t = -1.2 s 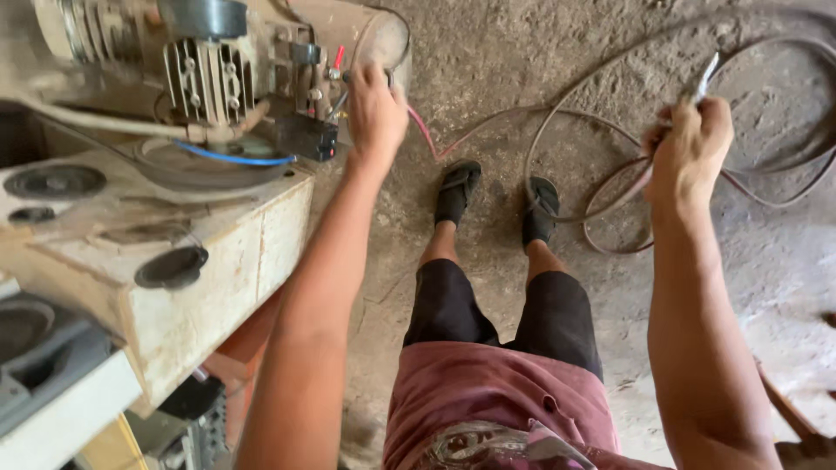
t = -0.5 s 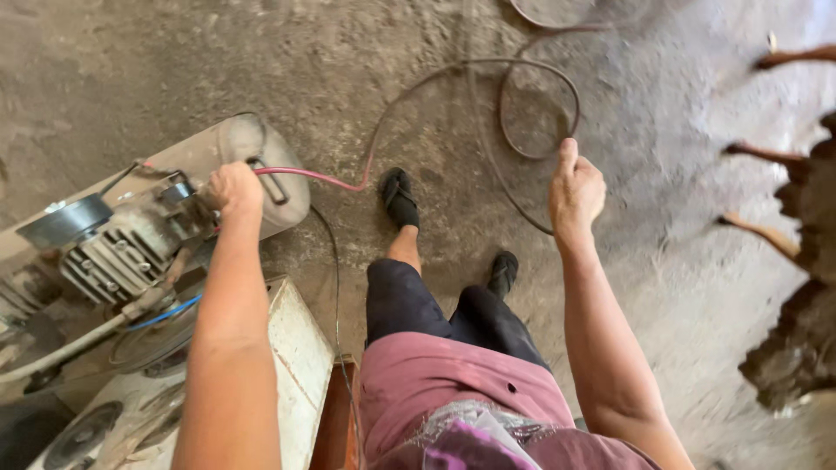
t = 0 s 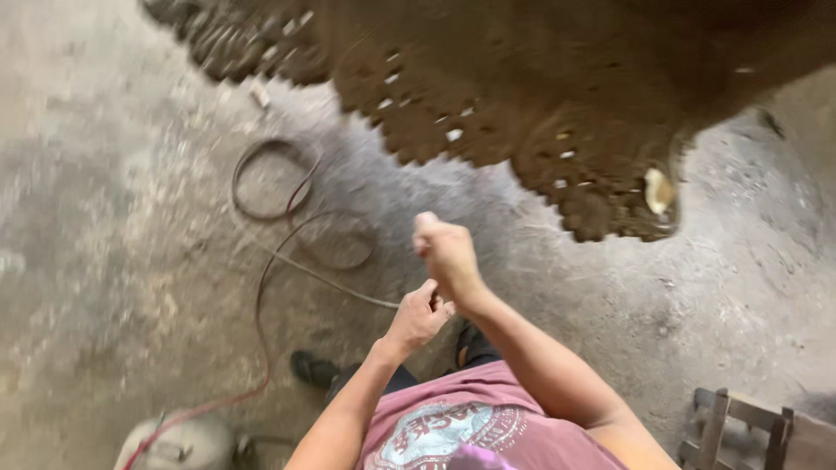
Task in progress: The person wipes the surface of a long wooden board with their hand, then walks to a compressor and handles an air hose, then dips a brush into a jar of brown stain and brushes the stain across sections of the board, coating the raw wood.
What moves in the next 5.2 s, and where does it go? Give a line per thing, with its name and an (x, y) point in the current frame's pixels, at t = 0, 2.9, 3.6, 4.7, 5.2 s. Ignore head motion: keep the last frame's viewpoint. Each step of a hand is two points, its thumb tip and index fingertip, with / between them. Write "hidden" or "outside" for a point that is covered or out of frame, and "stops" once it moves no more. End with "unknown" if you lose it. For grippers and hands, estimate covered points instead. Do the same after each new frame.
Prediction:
long air hose with metal nozzle: (372, 299) (436, 30) (367, 156) (339, 330) (360, 339)
left hand: (463, 294)/(452, 286) outside (359, 163)/(353, 161) (125, 426)/(82, 444) (196, 343)/(168, 337)
right hand: (422, 218)/(423, 248) outside (377, 170)/(404, 164) (66, 394)/(108, 383) (165, 298)/(176, 301)

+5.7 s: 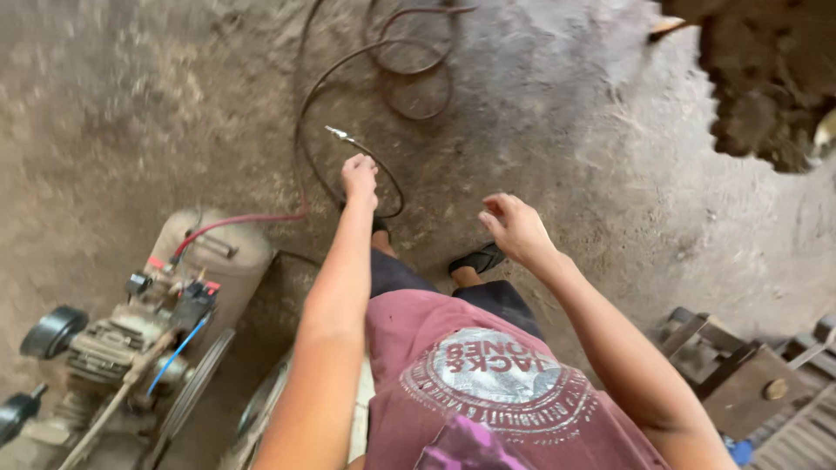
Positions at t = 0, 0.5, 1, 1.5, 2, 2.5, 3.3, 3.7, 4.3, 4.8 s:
long air hose with metal nozzle: (385, 170) (379, 48) (379, 48) hidden hidden hidden hidden hidden hidden hidden
left hand: (371, 127)/(366, 121) (758, 270)/(751, 268) outside outside outside outside outside outside outside unknown
right hand: (468, 209)/(473, 192) (784, 339)/(774, 347) outside outside outside outside outside outside unknown

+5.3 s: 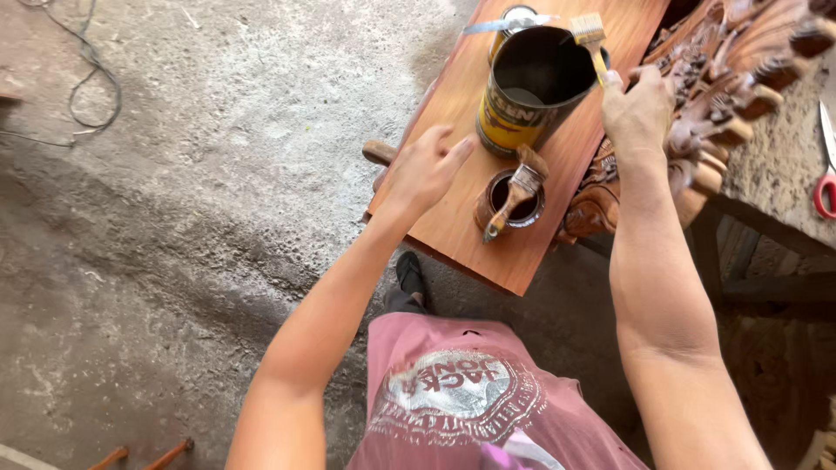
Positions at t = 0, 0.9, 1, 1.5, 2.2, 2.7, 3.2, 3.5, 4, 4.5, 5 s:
large green and yellow tin can: (536, 89) (337, 193) (281, 236) outside outside outside outside outside outside outside outside
small yellow-handled brush with pale bristles: (594, 50) (415, 145) (342, 191) (166, 456) outside outside outside outside outside outside outside
left hand: (475, 140)/(447, 125) (309, 237)/(271, 191) (274, 283)/(227, 248) outside outside outside outside outside outside outside outside
right hand: (609, 77)/(630, 76) (469, 148)/(454, 136) (380, 183)/(365, 173) (169, 446)/(164, 457) outside outside outside outside outside outside outside

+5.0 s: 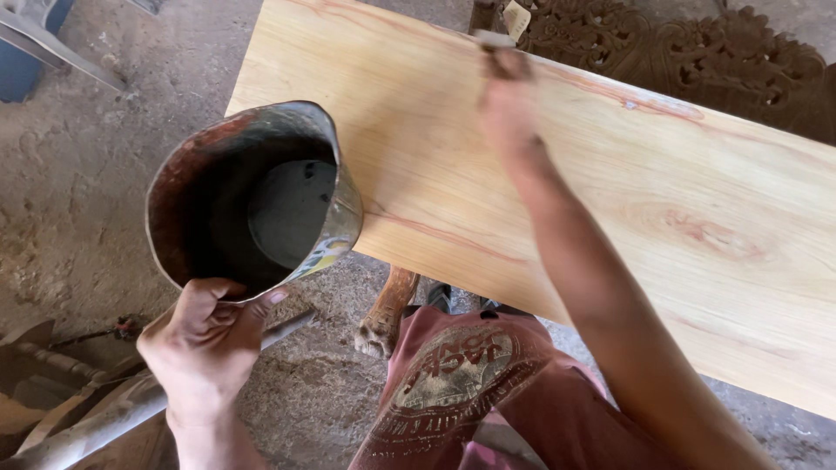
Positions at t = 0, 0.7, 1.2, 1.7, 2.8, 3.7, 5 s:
large green and yellow tin can: (255, 200) (363, 142) (382, 155) (406, 160) outside outside outside
small yellow-handled brush with pale bristles: (495, 57) (725, 139) (688, 130) outside outside outside outside
left hand: (261, 286)/(240, 284) (359, 233)/(324, 228) (377, 247)/(345, 239) (410, 265)/(371, 251) outside outside outside
right hand: (496, 73)/(484, 51) (722, 153)/(721, 133) (686, 144)/(684, 133) outside outside outside outside

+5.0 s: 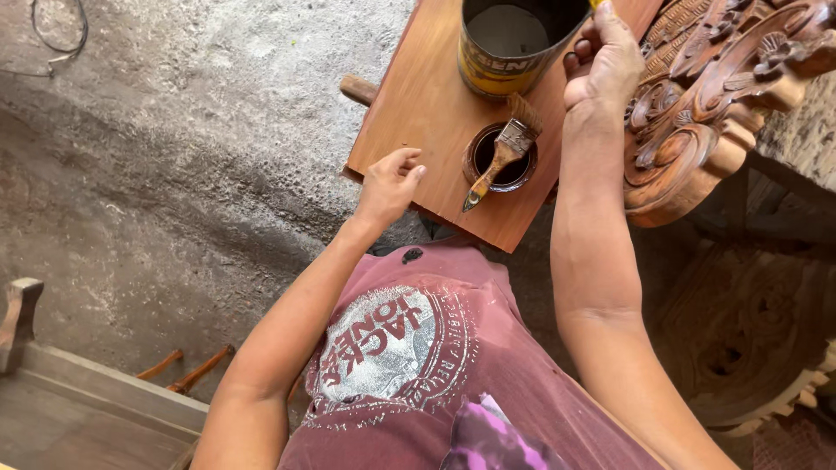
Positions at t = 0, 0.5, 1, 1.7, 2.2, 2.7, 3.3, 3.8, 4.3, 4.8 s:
jar of brown stain: (500, 158) (500, 158) (500, 158) (512, 154) (434, 173) (188, 412) outside outside outside outside
wide stained brush with dark-tipped handle: (503, 151) (503, 151) (505, 155) (590, 152) (560, 109) (202, 223) (108, 442) outside outside outside
left hand: (421, 167)/(417, 150) (442, 170)/(437, 159) (443, 198)/(431, 162) (537, 184)/(490, 127) (478, 191)/(424, 155) (260, 354)/(180, 404) outside outside outside outside
right hand: outside/(609, 15) outside/(610, 10) (523, 172)/(503, 159) (579, 158)/(578, 146) (554, 102)/(557, 93) (223, 224)/(214, 223) (100, 450)/(89, 457) outside outside outside

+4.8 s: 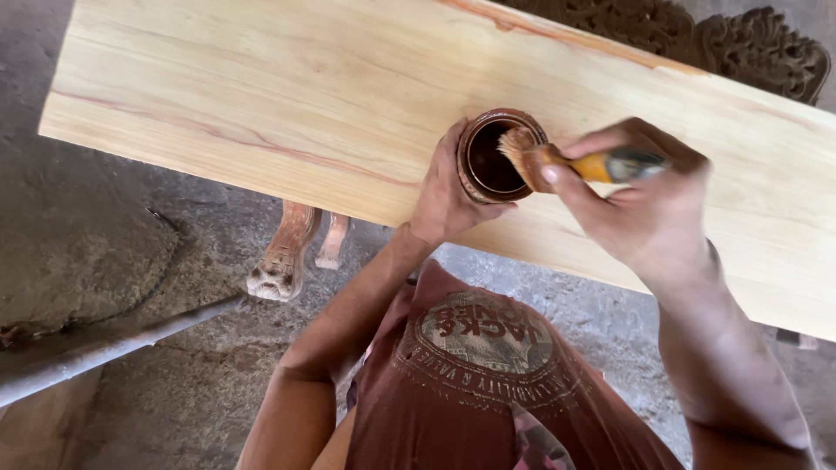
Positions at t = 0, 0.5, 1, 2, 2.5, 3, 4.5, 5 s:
jar of brown stain: (502, 155) (509, 155) (542, 138) (542, 118) (539, 114) (539, 120) (537, 138) (532, 141)
wide stained brush with dark-tipped handle: (575, 164) (525, 157) (660, 171) (698, 178) (694, 142) (730, 127) (755, 106) (798, 122)
left hand: (513, 208)/(459, 121) (528, 213)/(470, 123) (548, 190)/(497, 104) (532, 185)/(488, 89) (531, 185)/(486, 88) (534, 187)/(490, 90) (527, 199)/(480, 104) (523, 202)/(472, 105)
right hand: (556, 167)/(575, 160) (512, 163)/(524, 156) (682, 159)/(686, 162) (742, 180)/(712, 185) (698, 138)/(696, 142) (728, 109)/(726, 119) (742, 92)/(765, 110) (786, 104)/(792, 106)

